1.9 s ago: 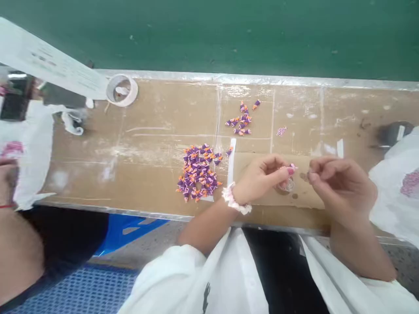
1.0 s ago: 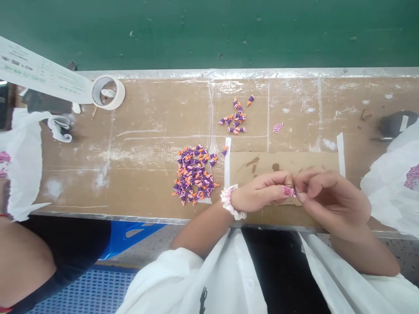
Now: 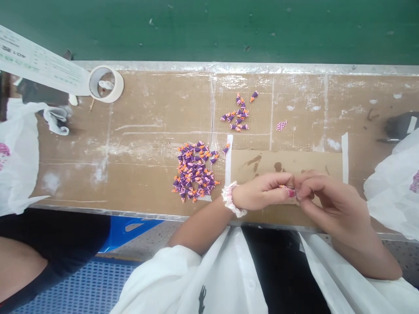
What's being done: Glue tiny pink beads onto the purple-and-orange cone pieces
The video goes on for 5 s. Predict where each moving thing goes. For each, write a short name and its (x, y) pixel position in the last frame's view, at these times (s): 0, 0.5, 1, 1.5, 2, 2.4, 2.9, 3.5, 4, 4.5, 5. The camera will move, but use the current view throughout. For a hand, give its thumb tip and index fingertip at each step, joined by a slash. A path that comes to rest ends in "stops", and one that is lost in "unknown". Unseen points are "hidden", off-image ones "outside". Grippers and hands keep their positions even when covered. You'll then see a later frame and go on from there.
purple-and-orange cone piece: (294, 194) (293, 190) (257, 122) (233, 76) stops
purple-and-orange cone piece: (226, 148) (226, 148) (226, 148) (226, 148) (226, 148) (226, 148) (226, 148) (226, 148) (227, 148) (243, 151) (266, 154)
left hand: (304, 195)/(285, 197) (302, 190)/(283, 194) (245, 121)/(245, 117) (253, 137)/(254, 140) (266, 147)/(266, 151) (291, 169)/(289, 172) (296, 177)/(287, 181) (298, 188)/(289, 188) (226, 151)/(221, 149) (217, 151)/(223, 153) (271, 152)/(264, 156)
right hand: (301, 195)/(303, 203) (303, 190)/(302, 188) (297, 173)/(296, 172) (284, 137)/(278, 136) (286, 133)/(286, 138) (292, 168)/(292, 172) (295, 184)/(302, 182) (297, 185)/(301, 189) (300, 182)/(299, 182) (296, 187)/(296, 190) (310, 179)/(324, 175)

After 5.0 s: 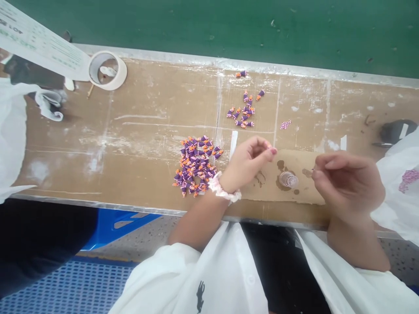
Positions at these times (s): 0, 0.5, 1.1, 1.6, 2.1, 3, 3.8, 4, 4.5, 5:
purple-and-orange cone piece: (272, 151) (290, 172) (291, 177) (290, 174) (291, 174) (291, 176) (290, 177) (290, 177) (285, 167) (265, 146)
thin toothpick: hidden hidden hidden (297, 174) (298, 174) hidden hidden hidden (276, 154) (259, 142)
left hand: (277, 149)/(269, 153) (299, 169)/(286, 171) (303, 173)/(289, 172) (300, 176)/(290, 176) (301, 176)/(291, 176) (295, 172)/(290, 173) (295, 175)/(288, 177) (294, 176)/(288, 178) (293, 162)/(281, 167) (264, 141)/(264, 147)
right hand: (313, 176)/(328, 171) (300, 181)/(311, 183) (297, 186)/(305, 191) (299, 186)/(309, 191) (299, 184)/(306, 194) (297, 182)/(303, 183) (297, 179)/(296, 187) (298, 180)/(296, 187) (296, 177)/(297, 176) (298, 176)/(296, 175)

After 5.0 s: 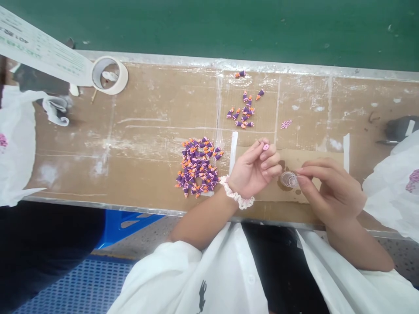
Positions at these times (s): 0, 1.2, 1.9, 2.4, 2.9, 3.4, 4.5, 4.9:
thin toothpick: (259, 142) hidden hidden hidden hidden (296, 170) hidden hidden
left hand: (264, 141)/(263, 148) (211, 156)/(217, 154) (256, 141)/(250, 152) (273, 141)/(260, 155) (297, 165)/(292, 164) (301, 173)/(291, 176) (303, 178)/(293, 180) (292, 162)/(290, 163)
right hand: (298, 176)/(297, 176) (298, 154)/(296, 157) (292, 131)/(286, 133) (290, 133)/(285, 140) (299, 157)/(297, 163) (297, 174)/(300, 174) (301, 180)/(314, 187) (311, 179)/(322, 180)

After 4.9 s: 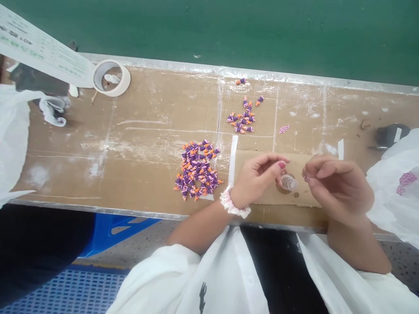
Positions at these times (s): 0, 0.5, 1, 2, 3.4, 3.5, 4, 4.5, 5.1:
purple-and-orange cone piece: (282, 167) (270, 149) (271, 153) (292, 188) (298, 188) (298, 188) (298, 186) hidden hidden
left hand: (291, 165)/(289, 166) (280, 153)/(270, 153) (276, 152)/(267, 156) (299, 185)/(285, 179) (294, 189)/(292, 196) (294, 189)/(293, 198) (292, 191)/(292, 197) (252, 123)/(244, 114) (217, 157)/(215, 158)
right hand: (309, 181)/(319, 182) (297, 185)/(296, 182) (295, 185)/(292, 183) (298, 193)/(307, 192) (299, 192)/(301, 188) (298, 193)/(301, 188) (296, 195)/(298, 187) (306, 174)/(308, 173) (311, 173)/(312, 174)

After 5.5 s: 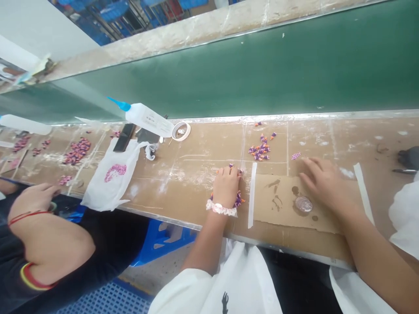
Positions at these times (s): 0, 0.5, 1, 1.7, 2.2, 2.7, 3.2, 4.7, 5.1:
purple-and-orange cone piece: hidden hidden hidden hidden (297, 182) (297, 182) (298, 183) (291, 181) (283, 172)
left hand: (239, 177)/(237, 177) (238, 179)/(243, 176) (246, 177)/(251, 181) (307, 191)/(305, 192) (307, 191)/(306, 197) (307, 192)/(305, 197) (308, 196)/(309, 200) (296, 182)/(305, 181) (286, 170)/(289, 175)
right hand: (303, 173)/(300, 163) (300, 172)/(297, 165) (303, 165)/(299, 173) (310, 183)/(310, 191) (309, 194)/(305, 192) (310, 197)/(305, 191) (311, 196)/(309, 197) (322, 195)/(327, 201) (310, 202)/(316, 210)

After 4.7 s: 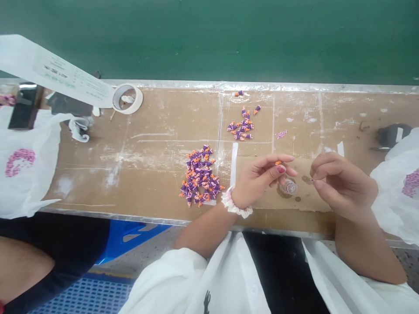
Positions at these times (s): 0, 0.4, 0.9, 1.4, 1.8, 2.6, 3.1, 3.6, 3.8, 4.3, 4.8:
purple-and-orange cone piece: (279, 165) (270, 154) (279, 167) (293, 182) (294, 184) (290, 180) hidden hidden hidden hidden hidden
left hand: (287, 166)/(294, 164) (275, 151)/(276, 157) (284, 160)/(278, 159) (298, 174)/(299, 180) (298, 175)/(297, 175) (298, 175)/(299, 172) (247, 125)/(239, 119) (261, 142)/(248, 145) (264, 144)/(251, 147) (286, 164)/(285, 166) (297, 172)/(290, 179)
right hand: (312, 179)/(318, 186) (295, 185)/(301, 193) (301, 186)/(304, 193) (300, 183)/(301, 191) (298, 184)/(300, 190) (297, 181)/(294, 190) (297, 153)/(294, 150) (285, 149)/(284, 136) (295, 148)/(289, 147) (294, 158)/(295, 163) (295, 174)/(290, 173)

